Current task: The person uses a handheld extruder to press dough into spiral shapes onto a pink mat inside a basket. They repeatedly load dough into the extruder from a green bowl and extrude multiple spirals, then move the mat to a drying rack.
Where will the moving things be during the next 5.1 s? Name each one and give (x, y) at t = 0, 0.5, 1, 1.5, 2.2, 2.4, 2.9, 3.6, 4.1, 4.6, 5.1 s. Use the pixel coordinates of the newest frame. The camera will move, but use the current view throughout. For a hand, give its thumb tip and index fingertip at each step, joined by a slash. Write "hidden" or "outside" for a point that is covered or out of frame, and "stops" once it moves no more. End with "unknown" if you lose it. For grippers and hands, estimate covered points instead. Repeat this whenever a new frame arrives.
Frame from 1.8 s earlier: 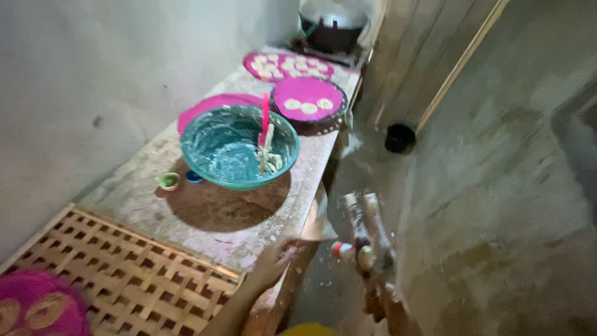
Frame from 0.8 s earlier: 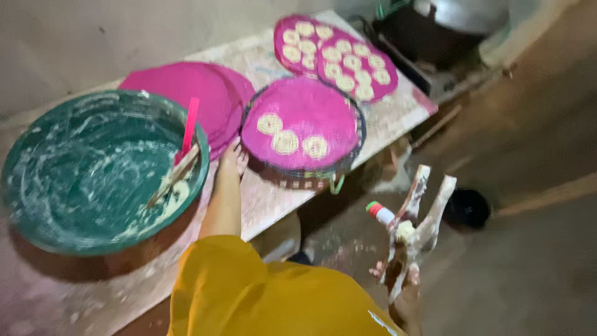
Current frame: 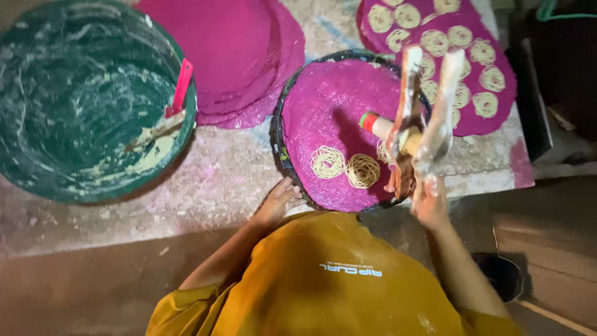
wooden handheld dough extruder: (418, 142) (342, 120) (312, 101) (311, 99) (326, 79) (339, 69) (319, 58) (321, 48) (328, 25) (248, 131) outside
left hand: (297, 189)/(302, 176) (248, 108)/(262, 80) (224, 68)/(243, 74) (226, 66)/(243, 73) (268, 77)/(293, 91) (285, 99)/(274, 83) (227, 17)/(256, 31) (233, 18)/(256, 22) (292, 33)/(306, 47) (251, 138)/(240, 93) outside
right hand: (431, 177)/(402, 174) (376, 137)/(356, 152) (341, 110)/(350, 124) (339, 103)/(351, 123) (350, 88)/(353, 101) (365, 80)/(362, 95) (345, 65)/(350, 78) (349, 51)/(359, 62) (354, 38)/(361, 48) (292, 133)/(279, 105) outside

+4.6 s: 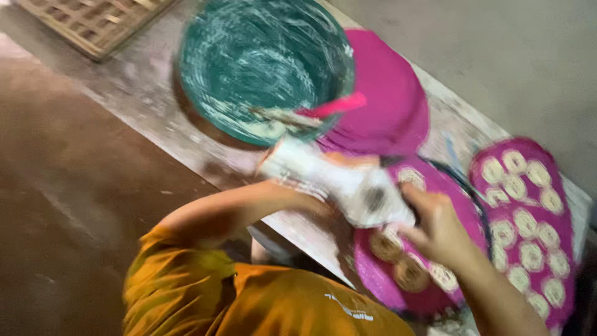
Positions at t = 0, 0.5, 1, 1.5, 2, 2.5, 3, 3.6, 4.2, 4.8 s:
wooden handheld dough extruder: (359, 194) (100, 143) (125, 75) (208, 82) (181, 55) (202, 50) (170, 9) (188, 15) (203, 20) (171, 6)
dough-covered wooden stick: (287, 117) (287, 117) (294, 129) (299, 138) (282, 114) (224, 70) (249, 77) (236, 41) (218, 58) (283, 113)
left hand: (358, 201)/(381, 167) (110, 122)/(130, 125) (92, 90)/(126, 107) (209, 103)/(214, 90) (201, 67)/(192, 40) (208, 62)/(204, 16) (193, 22)/outside (195, 28)/outside (204, 34)/outside (186, 29)/(189, 16)
right hand: (393, 224)/(397, 195) (115, 111)/(138, 140) (184, 59)/(191, 47) (319, 145)/(313, 123) (295, 119)/(297, 118) (246, 94)/(227, 66) (258, 104)/(253, 107) (258, 87)/(253, 64) (236, 86)/(235, 68) (301, 128)/(296, 113)

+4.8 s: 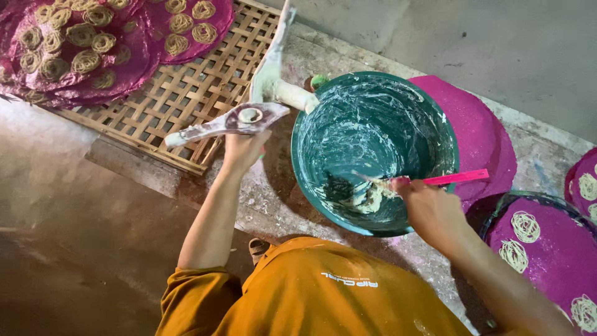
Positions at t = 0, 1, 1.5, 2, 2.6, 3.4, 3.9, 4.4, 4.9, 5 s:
wooden handheld dough extruder: (256, 108) (378, 269) outside outside (580, 308) (594, 300) outside (581, 266) (574, 257) (576, 264)
dough-covered wooden stick: (381, 183) (382, 215) stops
left hand: (273, 126)/(271, 112) (370, 300)/(389, 285) (485, 230)/(474, 203) (547, 266)/(548, 244) (539, 217)/(554, 239) (532, 207)/(572, 234) (525, 271)/(512, 249) (542, 180)/(557, 203) (533, 176)/(552, 195) (530, 183)/(544, 200)
right hand: (405, 197)/(392, 180) (400, 310)/(417, 249) outside outside outside outside outside outside/(582, 312) outside/(579, 285) outside/(584, 308)

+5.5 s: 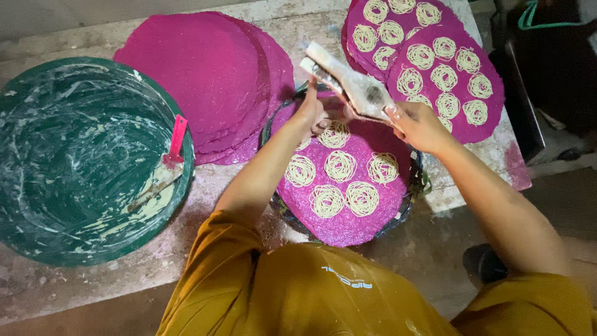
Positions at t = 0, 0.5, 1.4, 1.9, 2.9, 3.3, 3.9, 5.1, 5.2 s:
wooden handheld dough extruder: (366, 96) (362, 82) (81, 267) (25, 219) (64, 213) (65, 225) (67, 212) stops
dough-covered wooden stick: (154, 190) (154, 190) (154, 190) (153, 185) (55, 153) stops
pink plastic spatula: (175, 143) (175, 143) (175, 143) (175, 143) (168, 127) (194, 165) (153, 190) (176, 159) (183, 153)
left hand: (314, 69)/(351, 100) (310, 130)/(305, 90) (21, 315)/(70, 269) (54, 227)/(46, 214) (93, 222)/(89, 211) (93, 228)/(86, 213) (94, 217)/(85, 206) (96, 217)/(88, 206) (100, 215)/(93, 204)
right hand: (387, 106)/(391, 128) (381, 114)/(374, 116) (182, 199)/(184, 183) (197, 164)/(186, 159) (203, 135)/(209, 134) (221, 169)/(217, 171) (166, 195)/(180, 193) (187, 176)/(197, 170) (194, 176)/(210, 160)

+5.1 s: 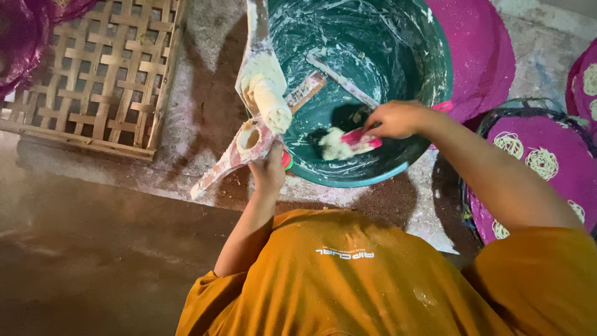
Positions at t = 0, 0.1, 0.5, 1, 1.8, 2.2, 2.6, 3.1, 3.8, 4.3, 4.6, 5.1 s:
wooden handheld dough extruder: (256, 126) (259, 126) (258, 117) (260, 112) (272, 89) (281, 73) (258, 56) (211, 60) (248, 75) (317, 59) (335, 72) (320, 45)
dough-covered wooden stick: (343, 81) (343, 81) (343, 81) (343, 81) (343, 81) (343, 81) (343, 81) (343, 81) (384, 18) (350, 122) (389, 104) (429, 101)
pink plastic spatula: (390, 125) (393, 120) (398, 98) (381, 103) (318, 103) (365, 103) (350, 110) (334, 112) (346, 102) stops
left hand: (277, 143)/(276, 131) (281, 144)/(280, 131) (277, 135)/(274, 121) (278, 129)/(272, 116) (297, 103)/(275, 61) (300, 97)/(299, 63) (282, 83)/(276, 57) (241, 84)/(238, 72) (271, 83)/(245, 47) (319, 70)/(309, 27) (345, 86)/(341, 45) (333, 78)/(325, 44)
right hand: (363, 140)/(364, 136) (364, 141)/(378, 132) (376, 112)/(377, 106) (358, 120)/(375, 111) (348, 129)/(319, 103) (366, 112)/(356, 113) (355, 116)/(350, 127) (354, 109)/(343, 108) (394, 49)/(394, 47) (364, 138)/(356, 115) (393, 120)/(389, 96) (424, 120)/(422, 90)

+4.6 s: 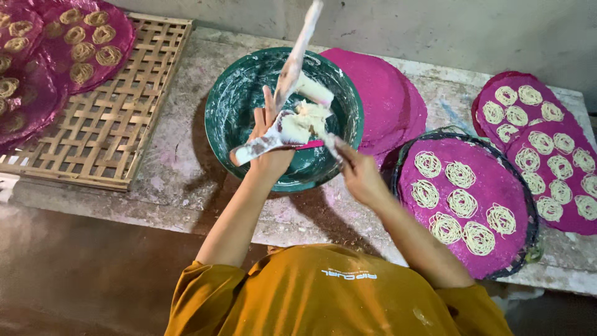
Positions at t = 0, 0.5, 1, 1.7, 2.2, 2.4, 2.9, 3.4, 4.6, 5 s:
wooden handheld dough extruder: (287, 121) (279, 108) (273, 124) (290, 148) (285, 146) (280, 141) (255, 118) (218, 113) (472, 255) (532, 267)
dough-covered wooden stick: (328, 140) (343, 127) (315, 129) (307, 144) (306, 144) (307, 152) (295, 156) (288, 152) (316, 168) (316, 168)
left hand: (298, 133)/(287, 102) (292, 130)/(284, 107) (295, 139)/(278, 106) (298, 157)/(296, 127) (297, 157)/(285, 114) (289, 149)/(279, 119) (267, 128)/(247, 93) (234, 122)/(199, 93) (464, 271)/(471, 254) (479, 194)/(511, 177)
right hand: (344, 160)/(337, 141) (362, 153)/(354, 129) (335, 136)/(329, 126) (339, 153)/(334, 147) (336, 153)/(329, 142) (344, 164)/(338, 156) (321, 170)/(314, 152) (317, 163)/(307, 152) (492, 276)/(521, 240) (504, 325)/(510, 281)

